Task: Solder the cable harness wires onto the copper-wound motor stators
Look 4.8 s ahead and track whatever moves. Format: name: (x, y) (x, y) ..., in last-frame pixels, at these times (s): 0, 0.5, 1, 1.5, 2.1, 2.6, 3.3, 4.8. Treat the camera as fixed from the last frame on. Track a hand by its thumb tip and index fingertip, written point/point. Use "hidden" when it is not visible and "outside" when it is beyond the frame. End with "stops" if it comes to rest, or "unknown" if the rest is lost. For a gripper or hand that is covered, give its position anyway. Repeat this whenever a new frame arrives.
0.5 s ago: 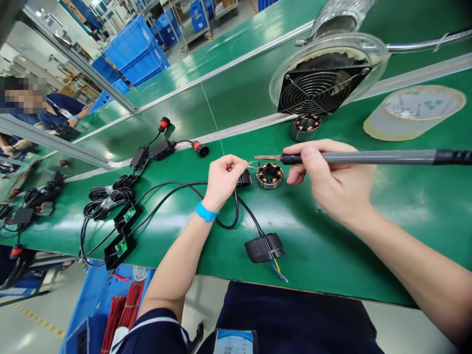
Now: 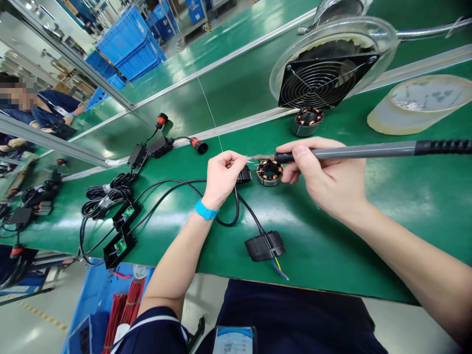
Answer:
grey soldering iron: (347, 151) (348, 149) (356, 145) (356, 145) (287, 157) (286, 162) (281, 170) (356, 167)
black round motor cap with cable: (243, 175) (243, 174) (243, 175) (244, 175) (244, 179) (243, 181) (242, 185) (243, 185)
left hand: (248, 158)/(246, 165) (247, 157)/(246, 165) (247, 158)/(246, 165) (247, 157)/(247, 164) (251, 159)/(249, 169) (255, 165)/(251, 173) stops
right hand: (291, 144)/(277, 153) (294, 141)/(277, 151) (304, 132)/(287, 144) (302, 132)/(287, 144) (258, 160)/(249, 136) (263, 161)/(244, 144) (260, 167)/(241, 153) (302, 148)/(283, 167)

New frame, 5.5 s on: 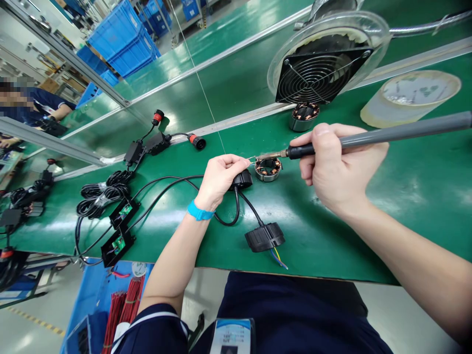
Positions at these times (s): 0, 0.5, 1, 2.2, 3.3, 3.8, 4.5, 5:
grey soldering iron: (365, 139) (331, 157) (279, 166) (282, 176) (368, 158) (370, 146) (336, 148) (280, 166)
right hand: (317, 119)/(293, 145) (287, 138)/(275, 144) (257, 161)/(244, 142) (263, 167)/(245, 155) (308, 144)/(288, 161) (311, 134)/(292, 152) (292, 134)/(280, 140) (260, 176)/(252, 143)

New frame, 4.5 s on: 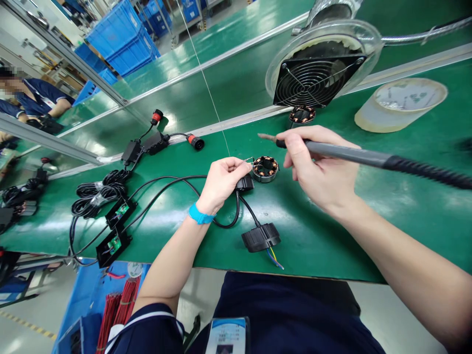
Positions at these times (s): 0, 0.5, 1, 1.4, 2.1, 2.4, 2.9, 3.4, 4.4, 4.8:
grey soldering iron: (330, 150) (277, 167) (305, 163) (313, 158) (311, 158) (312, 158) (314, 161) (301, 156) (310, 164) (307, 166)
thin solder wire: (224, 137) (222, 135) (219, 120) (239, 85) (232, 97) (234, 98) (226, 103) (225, 106) (225, 111) (217, 116)
copper-wound stator: (265, 169) (264, 167) (286, 161) (290, 159) (288, 159) (290, 160) (285, 161) (279, 157) (280, 162) (278, 162)
left hand: (261, 163)/(251, 170) (255, 163)/(248, 170) (247, 160)/(245, 163) (262, 141)/(265, 142) (281, 154)/(256, 167) (290, 164)/(267, 170) (275, 166)/(255, 167) (302, 158)/(268, 173) (279, 170)/(262, 174) (265, 159)/(255, 168)
right hand: (289, 136)/(277, 142) (258, 177)/(250, 145) (272, 174)/(276, 142) (279, 169)/(286, 133) (282, 167)/(286, 133) (281, 168)/(285, 132) (282, 169)/(286, 132) (274, 172)/(285, 131) (279, 169)/(283, 135) (279, 167)/(277, 138)

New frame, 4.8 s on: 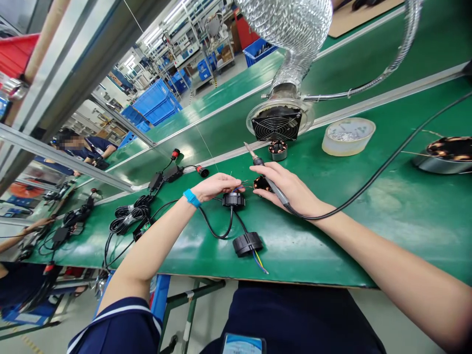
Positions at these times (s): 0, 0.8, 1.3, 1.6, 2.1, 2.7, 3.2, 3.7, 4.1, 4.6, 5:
grey soldering iron: (274, 187) (259, 189) (263, 189) (266, 182) (295, 160) (276, 158) (283, 177) (298, 212) (281, 199) (268, 183) (276, 185)
thin solder wire: (212, 156) (216, 155) (219, 155) (218, 149) (198, 130) (205, 177) (199, 177) (226, 192) (211, 156) (212, 151) (213, 163)
copper-wound stator: (262, 185) (253, 183) (248, 183) (248, 177) (233, 154) stops
copper-wound stator: (278, 149) (278, 149) (278, 149) (278, 149) (276, 149) (272, 149) (276, 171) (274, 200) (264, 193) (259, 185) (258, 189)
black round motor cap with cable: (233, 199) (232, 196) (241, 197) (240, 190) (221, 170) stops
black round motor cap with cable: (248, 244) (248, 244) (248, 244) (248, 244) (248, 244) (248, 244) (248, 244) (235, 223) (230, 199) (233, 196) (236, 195)
left hand: (246, 183)/(243, 190) (246, 183)/(247, 189) (246, 178)/(243, 187) (244, 171)/(241, 180) (218, 156)/(213, 151) (248, 221)/(253, 228) (228, 201)/(234, 197) (245, 237)/(238, 244) (241, 196)/(239, 198) (243, 190)/(242, 192) (244, 191)/(245, 192)
right hand: (257, 188)/(249, 169) (250, 186)/(238, 174) (253, 180)/(241, 172) (252, 177)/(245, 165) (285, 151)/(276, 142) (278, 159)/(263, 155) (279, 175)/(266, 168) (281, 207)/(273, 196) (268, 196)/(258, 186) (243, 182)/(246, 167) (245, 185)/(257, 167)

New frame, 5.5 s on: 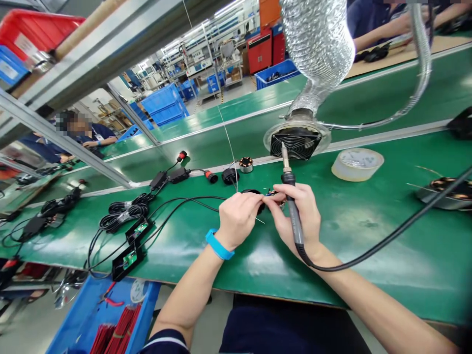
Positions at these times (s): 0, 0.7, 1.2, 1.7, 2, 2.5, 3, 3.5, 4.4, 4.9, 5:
grey soldering iron: (294, 209) (291, 205) (285, 212) (293, 207) (293, 204) (322, 196) (322, 198) (323, 196) (328, 195) (295, 194) (291, 194)
black round motor cap with cable: (252, 201) (252, 209) (247, 214) (250, 212) (253, 206) (254, 202) stops
left hand: (262, 202)/(267, 198) (259, 202)/(259, 209) (258, 205)/(259, 214) (262, 205)/(262, 212) (266, 196)/(265, 204) (263, 189)/(264, 195) (264, 189)/(265, 195) (264, 189)/(265, 196) (265, 188)/(265, 195) (266, 190)/(265, 200) (266, 190)/(266, 200)
right hand: (272, 198)/(275, 188) (266, 198)/(269, 186) (258, 209)/(263, 191) (270, 201)/(270, 187) (275, 195)/(272, 183) (298, 184)/(288, 188) (296, 186)/(286, 192) (297, 185)/(287, 189) (302, 182)/(292, 187) (276, 187)/(272, 172) (274, 189)/(268, 172)

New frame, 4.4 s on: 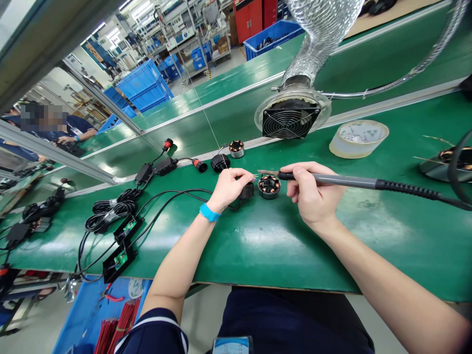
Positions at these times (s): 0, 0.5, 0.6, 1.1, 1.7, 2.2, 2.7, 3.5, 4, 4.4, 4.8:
grey soldering iron: (324, 179) (287, 180) (283, 180) (281, 184) (289, 182) (285, 177) (331, 186) (330, 187) (337, 183) (313, 188) (281, 184)
black round motor cap with cable: (246, 191) (246, 193) (246, 193) (246, 197) (245, 197) (245, 198) stops
left hand: (254, 175)/(255, 182) (255, 177)/(255, 187) stops
right hand: (295, 166)/(283, 172) (265, 174)/(260, 157) (263, 176)/(256, 157) (266, 176)/(256, 162) (263, 180)/(259, 163) (261, 177)/(261, 158) (297, 169)/(284, 178) (294, 171)/(281, 181) (303, 165)/(287, 178) (282, 168)/(274, 168) (264, 178)/(255, 161)

